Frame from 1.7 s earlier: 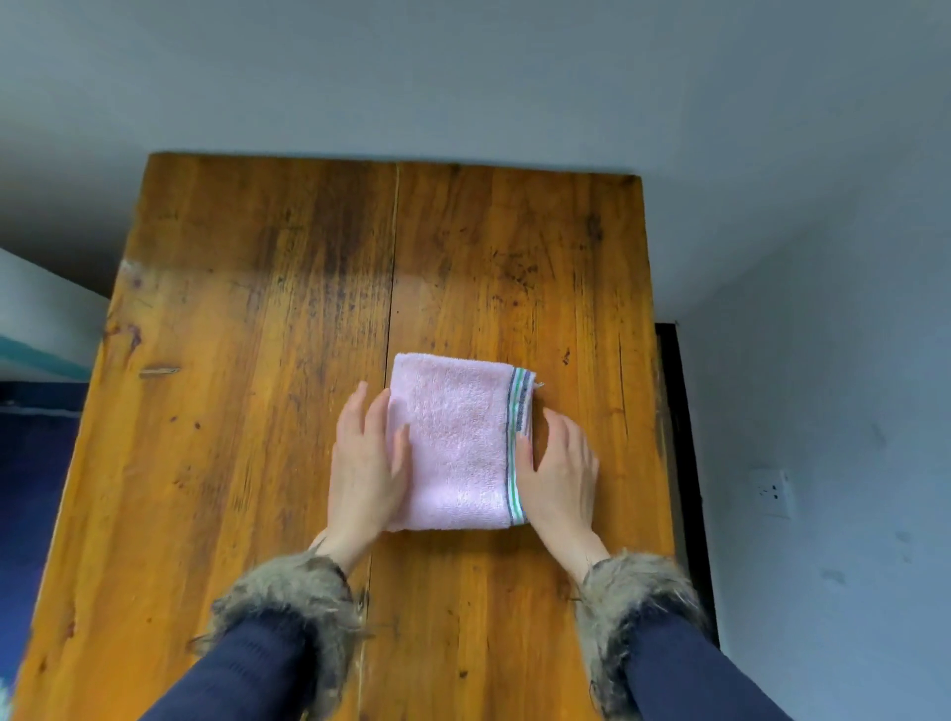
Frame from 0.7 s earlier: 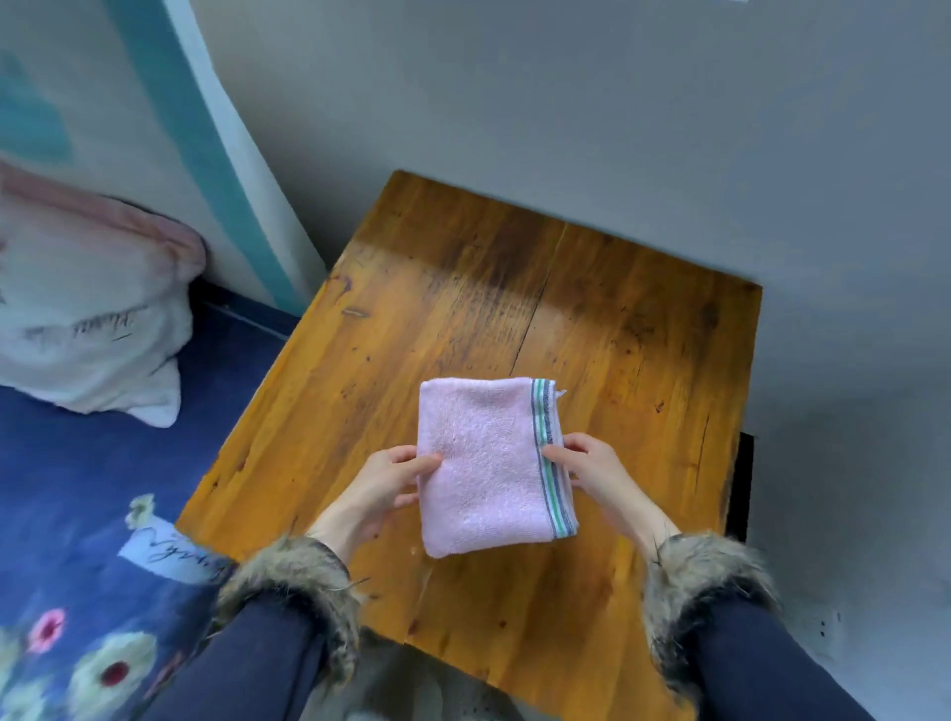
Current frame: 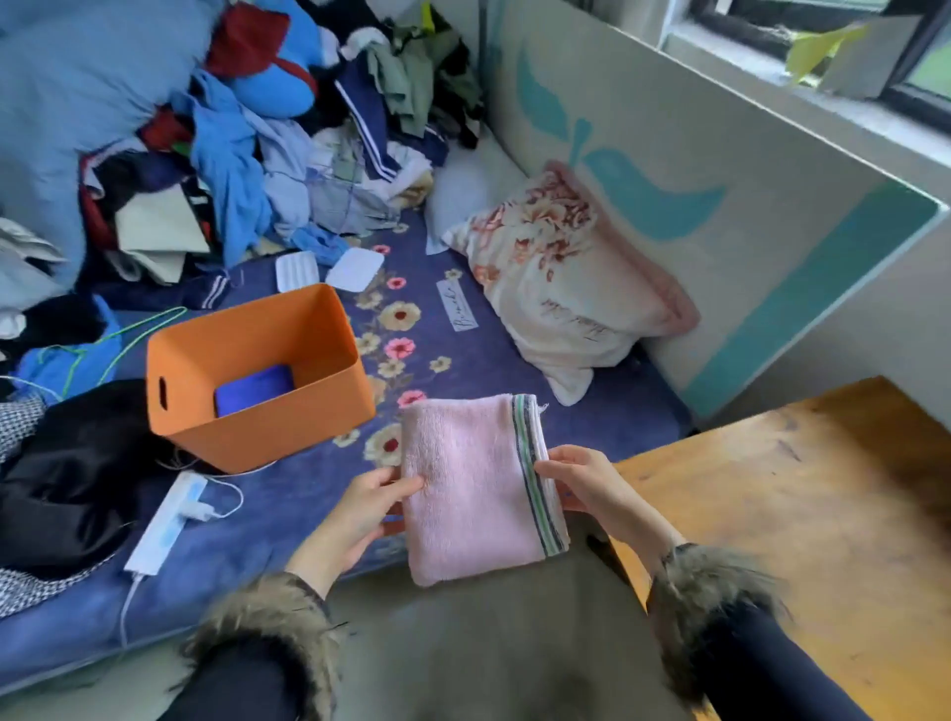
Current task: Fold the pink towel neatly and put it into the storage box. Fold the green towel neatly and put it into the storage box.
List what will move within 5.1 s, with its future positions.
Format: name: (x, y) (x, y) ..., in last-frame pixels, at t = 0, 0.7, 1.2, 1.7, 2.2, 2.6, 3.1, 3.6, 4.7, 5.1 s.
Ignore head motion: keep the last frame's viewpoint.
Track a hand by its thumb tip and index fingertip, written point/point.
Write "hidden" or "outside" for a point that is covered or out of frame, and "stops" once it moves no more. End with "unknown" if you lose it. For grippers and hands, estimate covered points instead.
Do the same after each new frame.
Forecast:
pink towel with striped edge: (480, 486) (288, 359) (293, 358) (318, 374) (326, 381) (321, 372) (321, 372) hidden hidden hidden
left hand: (423, 481)/(429, 478) (244, 360)/(249, 365) (265, 362)/(264, 361) (297, 384)/(292, 376) (323, 405)/(307, 362) (284, 383)/(273, 365) (109, 433)/(111, 447) outside unknown
right hand: (535, 468)/(533, 477) (331, 337)/(330, 341) (324, 342)/(323, 347) (337, 365)/(345, 357) (341, 394)/(329, 359) (308, 373)/(315, 359) (186, 367)/(191, 371) outside unknown

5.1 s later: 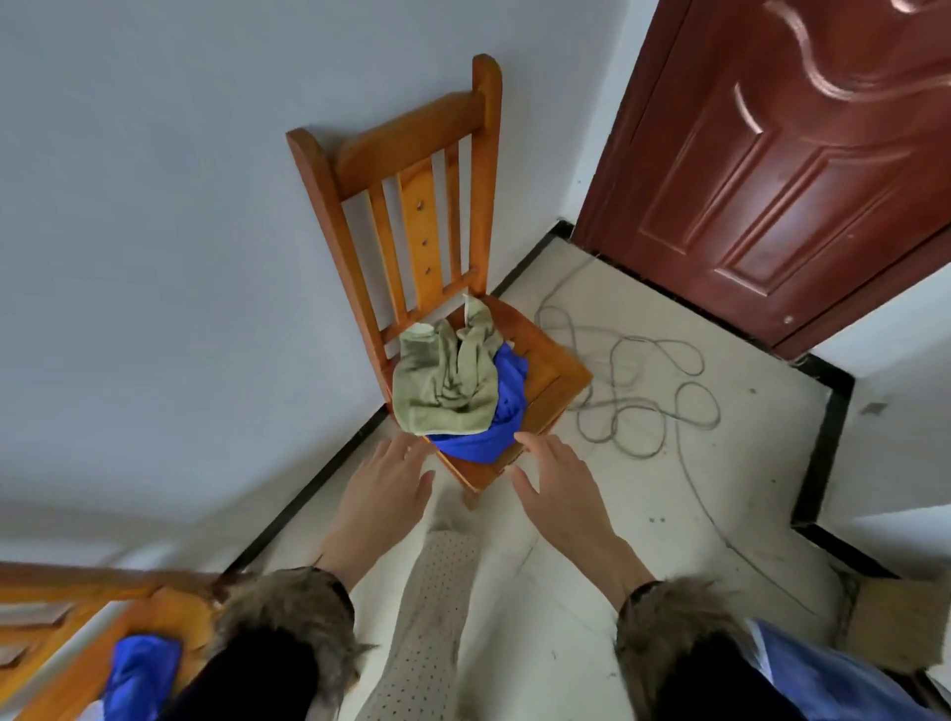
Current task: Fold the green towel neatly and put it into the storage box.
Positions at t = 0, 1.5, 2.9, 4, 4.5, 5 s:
green striped towel: (447, 375) (458, 296) hidden hidden hidden hidden
left hand: (431, 467)/(434, 439) (437, 265)/(440, 264) unknown
right hand: (512, 460)/(516, 428) (472, 259)/(469, 260) unknown

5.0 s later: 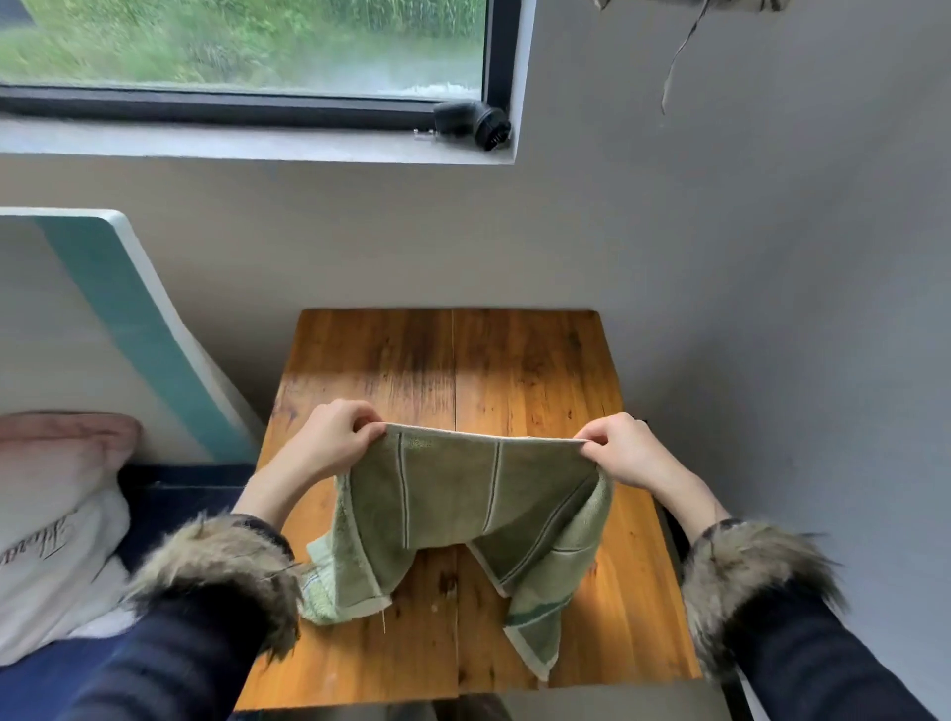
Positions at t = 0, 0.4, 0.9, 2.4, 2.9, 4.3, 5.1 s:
green striped towel: (461, 498) (463, 428) (463, 445) (454, 452) (431, 449) (428, 451) (458, 451)
left hand: (384, 417)/(383, 427) (394, 335)/(402, 331) (441, 484)/(442, 451) (337, 420)/(341, 423) (302, 386)/(298, 386) (385, 438)/(386, 409) (547, 514)/(538, 477)
right hand: (576, 439)/(568, 446) (542, 354)/(536, 349) (479, 470)/(488, 427) (444, 449)/(461, 431) (366, 430)/(380, 402) (427, 439)/(437, 414) (613, 444)/(613, 421)

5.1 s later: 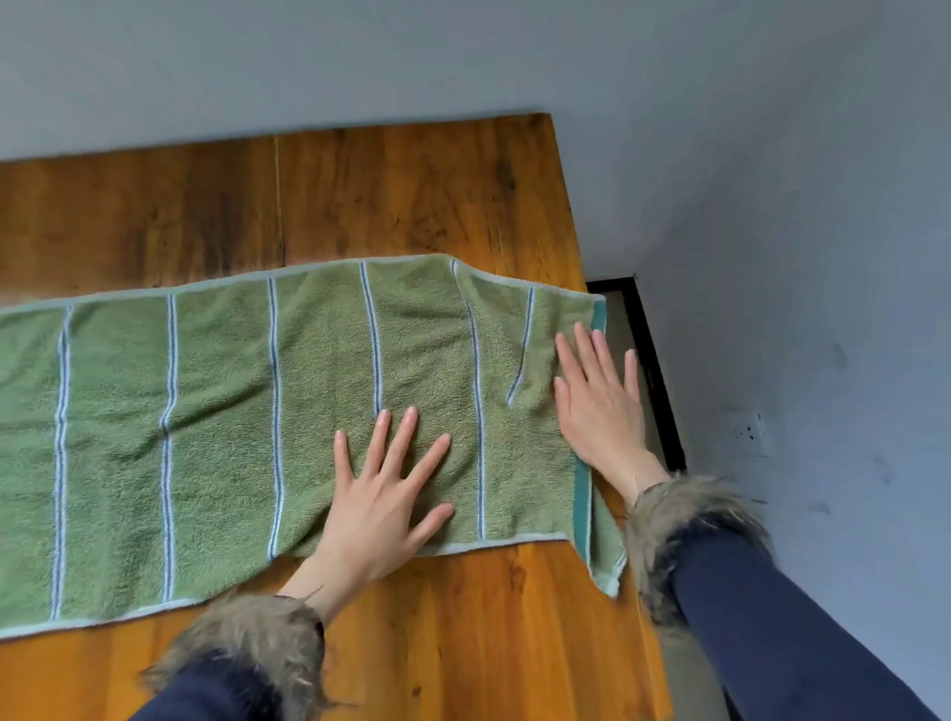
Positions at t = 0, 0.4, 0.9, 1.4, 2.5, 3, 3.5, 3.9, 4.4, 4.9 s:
green striped towel: (282, 424) (287, 419) (286, 423) (383, 409) (399, 413) (329, 415) (323, 414) (222, 436) outside (38, 507)
left hand: (448, 504)/(439, 437) (489, 460)/(481, 401) (493, 465)/(481, 411) (612, 497)/(603, 442) (603, 446)/(603, 471) (545, 456)/(550, 466) (548, 454)/(546, 466) (462, 473)/(462, 492) outside outside
right hand: (561, 374)/(566, 330) (525, 370)/(529, 320) (617, 373)/(623, 348) (649, 472)/(625, 478) (599, 480)/(586, 460) (616, 305)/(604, 334) (597, 268)/(596, 281) (519, 225)/(519, 238) outside outside

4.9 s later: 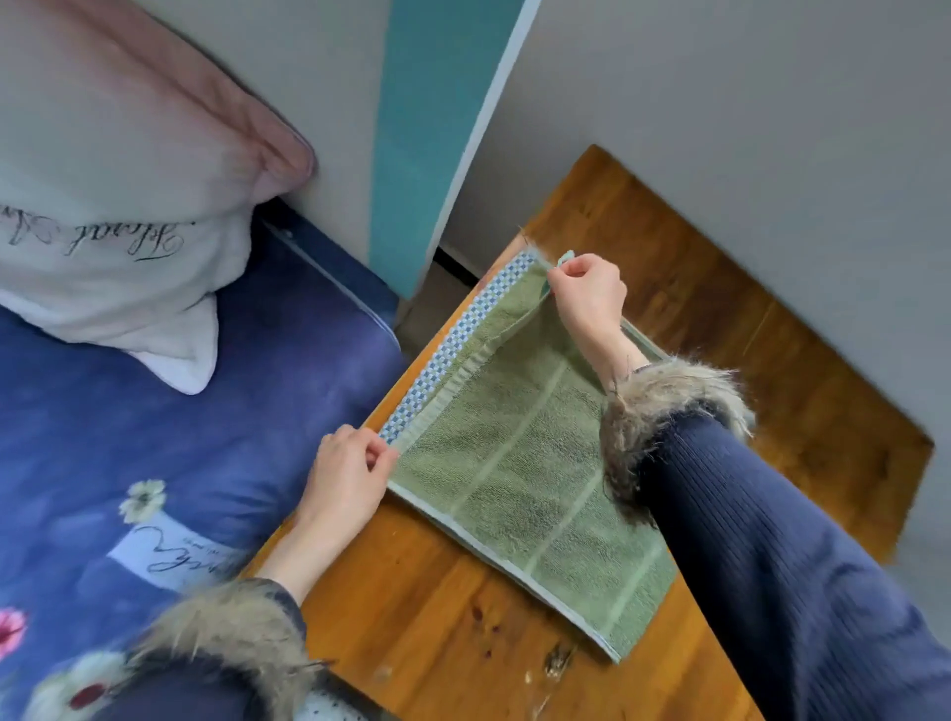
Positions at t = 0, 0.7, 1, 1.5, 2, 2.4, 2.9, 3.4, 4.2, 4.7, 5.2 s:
green striped towel: (528, 453) (533, 444) (539, 449) (631, 471) outside outside outside outside (616, 516) (589, 486) (643, 509)
left hand: (389, 442)/(387, 457) (393, 444)/(388, 452) (393, 435)/(388, 444) (441, 364)/(440, 374) (867, 316)/(871, 351) unknown
right hand: (563, 271)/(550, 276) (539, 273)/(527, 245) (544, 273)/(533, 257) (785, 341)/(830, 341) outside outside outside outside (676, 564)/(664, 558) (624, 507)/(615, 505) (766, 593)/(759, 592)

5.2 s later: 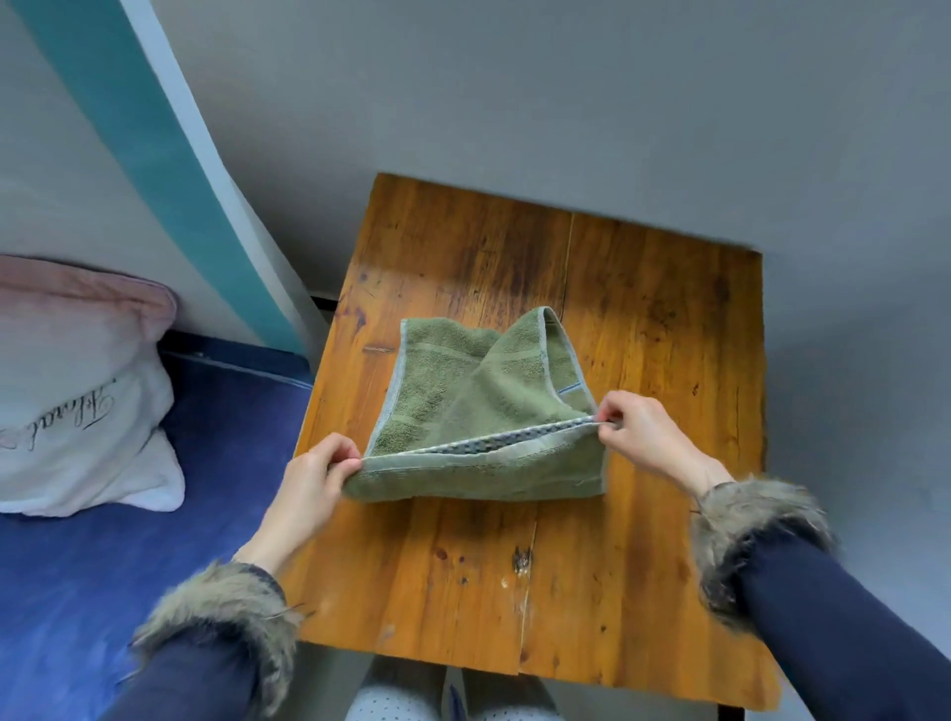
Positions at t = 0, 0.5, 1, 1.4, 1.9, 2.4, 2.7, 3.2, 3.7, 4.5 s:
green striped towel: (483, 412) (580, 373) (652, 410) (609, 344) (592, 397) (539, 484) (539, 457) (530, 450) (530, 445) (532, 442)
left hand: (356, 456)/(360, 466) (365, 276)/(408, 278) (408, 205)/(432, 216) (426, 152)/(442, 156) (397, 405)/(423, 401) (420, 470)/(418, 472) (448, 382)/(447, 381) (453, 358)/(452, 361) (450, 355)/(448, 358) (498, 408)/(494, 371)
right hand: (606, 425)/(598, 426) (827, 346)/(845, 348) outside (942, 245)/(886, 246) (779, 449)/(765, 450) (672, 517)/(671, 518) (662, 431)/(662, 430) (643, 404)/(638, 403) (651, 402)/(645, 401) (594, 432)/(613, 400)

